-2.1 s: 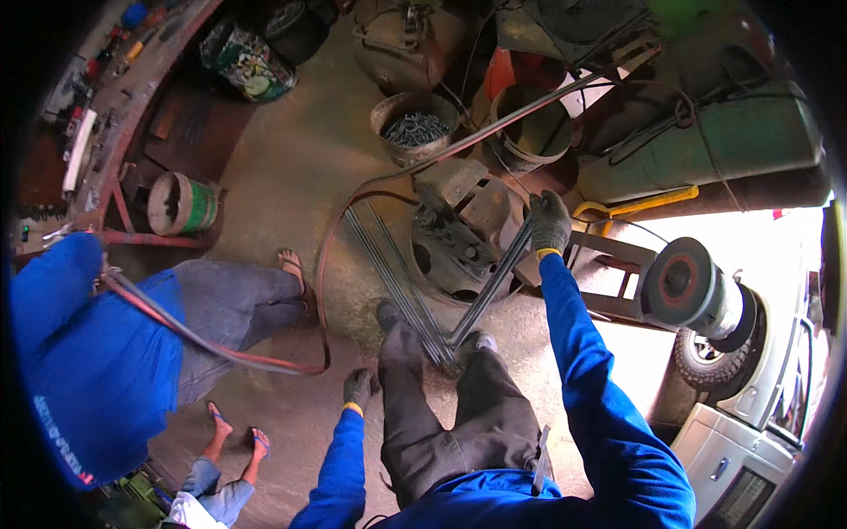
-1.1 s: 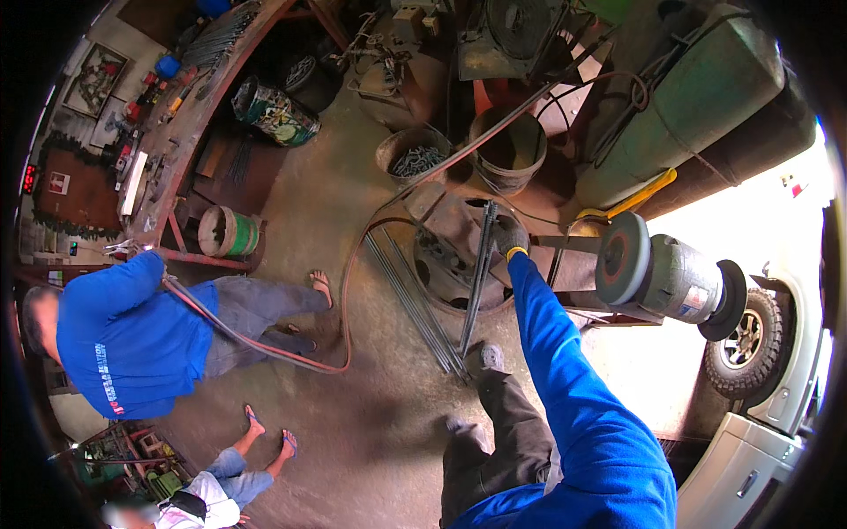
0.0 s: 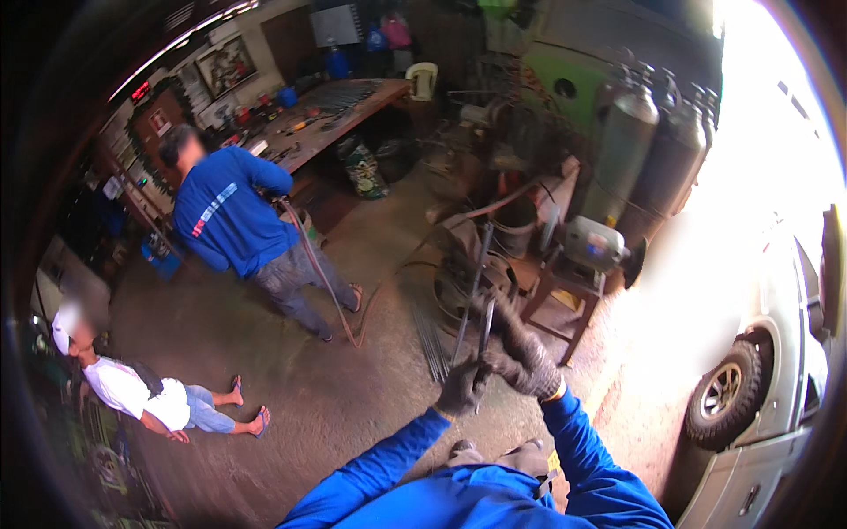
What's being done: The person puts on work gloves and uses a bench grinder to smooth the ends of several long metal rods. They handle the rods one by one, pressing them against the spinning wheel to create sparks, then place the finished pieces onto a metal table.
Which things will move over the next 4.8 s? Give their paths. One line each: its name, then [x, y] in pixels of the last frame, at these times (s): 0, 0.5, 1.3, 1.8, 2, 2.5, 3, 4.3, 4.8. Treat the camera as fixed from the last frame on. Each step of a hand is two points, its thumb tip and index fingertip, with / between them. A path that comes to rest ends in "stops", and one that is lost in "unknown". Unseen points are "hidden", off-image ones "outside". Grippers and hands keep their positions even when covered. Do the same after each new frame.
long ribbed steel rod: [483, 349] [657, 385] [669, 377] [685, 355] [690, 351] [696, 353] [702, 352] [688, 364] [696, 361]
left hand: [484, 372]/[488, 363] [672, 329]/[676, 336] [635, 301]/[640, 311] [635, 294]/[643, 304] [642, 292]/[643, 303] [646, 292]/[643, 300] [651, 290]/[645, 298] [646, 301]/[645, 310] [647, 293]/[643, 302]
right hand: [487, 358]/[495, 298] [623, 506]/[615, 505] [707, 455]/[691, 459] [736, 430]/[731, 429] [741, 428]/[740, 420] [748, 429]/[747, 415] [757, 428]/[753, 411] [737, 444]/[728, 457] [746, 448]/[750, 431]

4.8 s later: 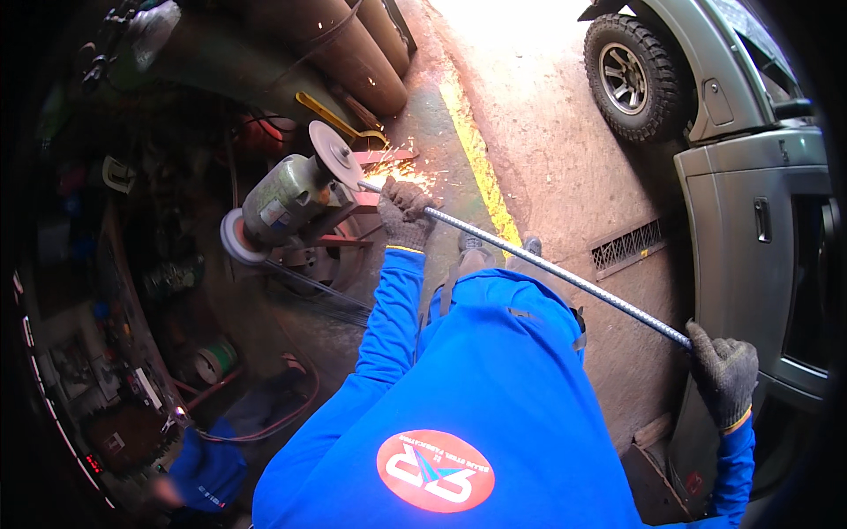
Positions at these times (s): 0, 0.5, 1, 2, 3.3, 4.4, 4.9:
long ribbed steel rod: [527, 257] [516, 271] [524, 252] [561, 226] [505, 145] [506, 142] [606, 201]
left hand: [387, 177]/[391, 200] [407, 176]/[403, 199] [385, 178]/[387, 202] [560, 181]/[581, 212] [406, 161]/[413, 177] [399, 152]/[404, 173] [635, 174]/[623, 183]
right hand: [699, 357]/[699, 330] [668, 393]/[660, 411] [704, 354]/[706, 328] [669, 317]/[669, 311] [553, 132]/[579, 133] [555, 138]/[578, 136] [587, 244]/[589, 241]

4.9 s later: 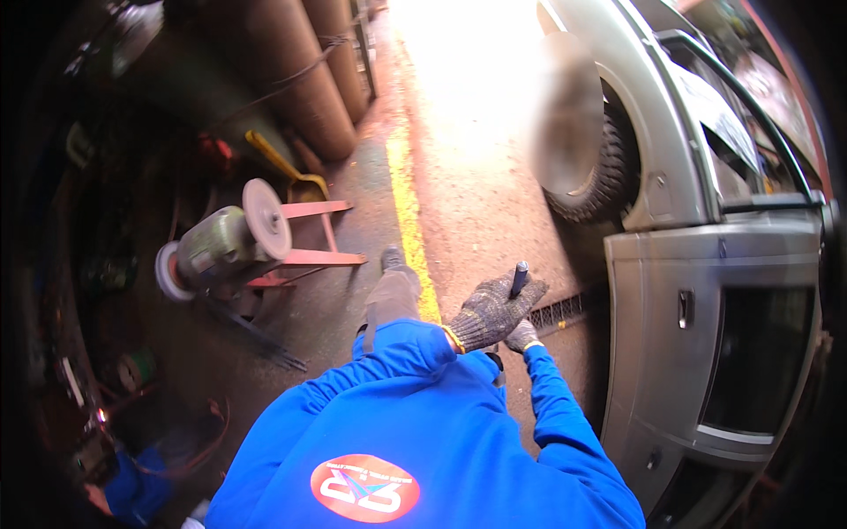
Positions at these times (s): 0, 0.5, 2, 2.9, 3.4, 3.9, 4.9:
long ribbed steel rod: [515, 294] [545, 367] [473, 329] [418, 305] [430, 252] [427, 223] [488, 291]
left hand: [536, 290]/[526, 294] [588, 400]/[588, 386] [420, 273]/[431, 283] [308, 238]/[308, 260] [327, 224]/[328, 242] [322, 226]/[322, 246] [489, 278]/[489, 273]
right hand: [496, 324]/[499, 320] [506, 377]/[506, 374] [528, 380]/[521, 382] [475, 335]/[471, 320] [497, 258]/[493, 249] [488, 211]/[483, 207] [491, 322]/[488, 313]

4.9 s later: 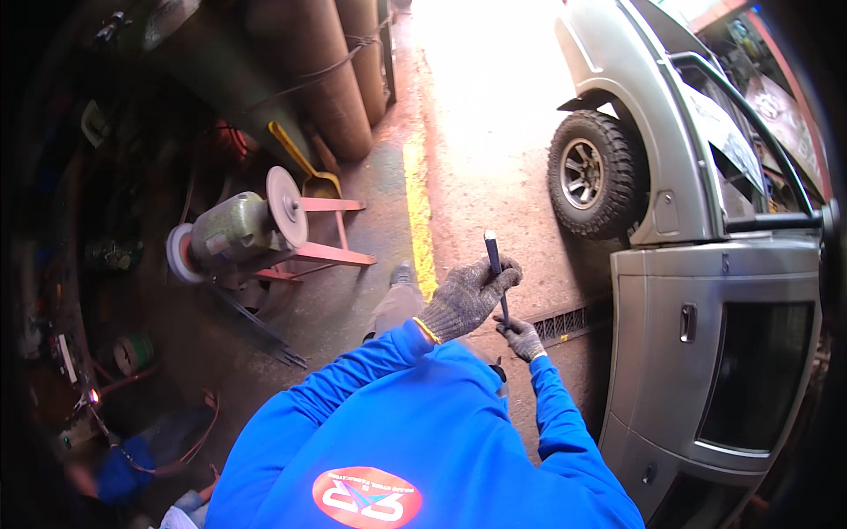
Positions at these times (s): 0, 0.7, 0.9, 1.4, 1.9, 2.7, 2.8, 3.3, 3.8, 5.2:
long ribbed steel rod: [502, 294] [538, 364] [538, 367] [554, 358] [532, 284] [462, 348] [463, 353] [433, 332] [408, 355] [424, 364]
left hand: [510, 276]/[509, 272] [567, 373]/[561, 365] [570, 366]/[551, 363] [448, 299]/[455, 298] [535, 321]/[534, 302] [470, 366]/[480, 359] [470, 378]/[483, 369] [394, 304]/[417, 305] [345, 262]/[355, 275] [342, 255]/[334, 276]
right hand: [500, 326]/[497, 318] [523, 393]/[518, 381] [528, 400]/[525, 388] [593, 389]/[586, 370] [545, 329]/[538, 332] [514, 412]/[517, 413] [510, 411]/[514, 412] [491, 419]/[493, 422] [487, 436]/[477, 445] [491, 441]/[507, 432]

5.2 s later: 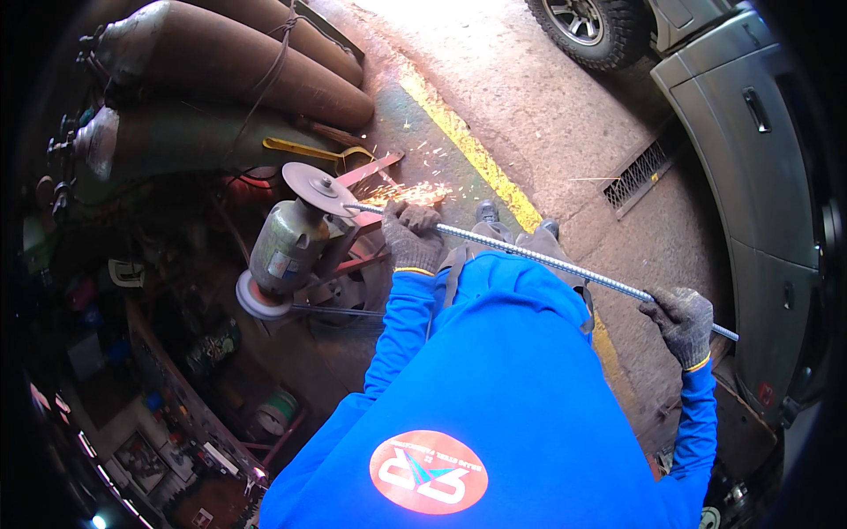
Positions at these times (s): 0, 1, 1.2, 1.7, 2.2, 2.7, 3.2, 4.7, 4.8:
long ribbed steel rod: [537, 257] [541, 253] [547, 241] [552, 214] [554, 198] [588, 156] [593, 150] [506, 222] [505, 222]
left hand: [397, 199]/[402, 223] [384, 199]/[391, 224] [391, 199]/[399, 225] [394, 191]/[401, 215] [400, 183]/[408, 205] [615, 142]/[615, 142] [626, 133]/[619, 126] [378, 195]/[401, 202] [378, 195]/[400, 202]
right hand: [644, 311]/[655, 293] [653, 300]/[667, 289] [662, 272]/[675, 273] [671, 237]/[685, 221] [676, 193]/[684, 192] [655, 202]/[657, 196] [644, 186]/[643, 180] [606, 240]/[601, 250] [605, 245]/[602, 251]

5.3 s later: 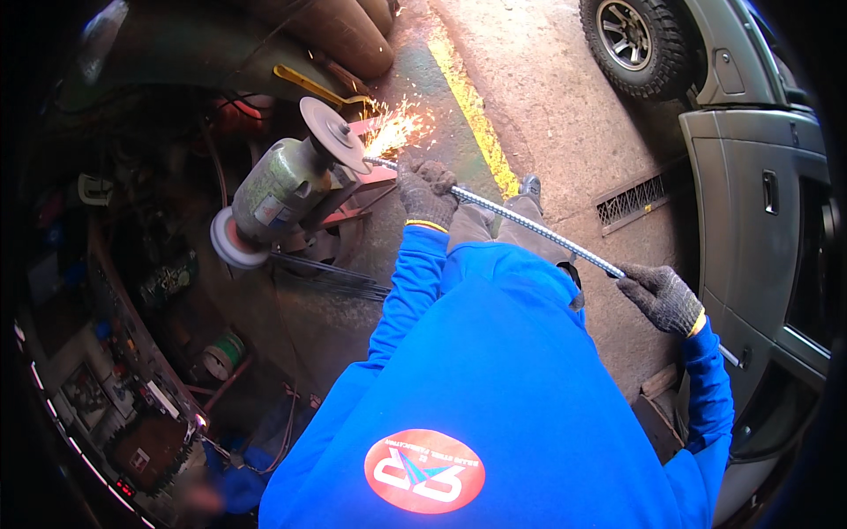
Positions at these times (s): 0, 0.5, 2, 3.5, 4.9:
long ribbed steel rod: [545, 234] [554, 235] [529, 117] [529, 94] [563, 298]
left hand: [400, 153]/[414, 171] [398, 153]/[408, 173] [417, 127]/[436, 144] [400, 122]/[415, 145] [591, 369]/[576, 388]
right hand: [624, 286]/[620, 273] [625, 286]/[623, 270] [616, 101]/[622, 101] [590, 77]/[597, 73] [593, 263]/[590, 260]

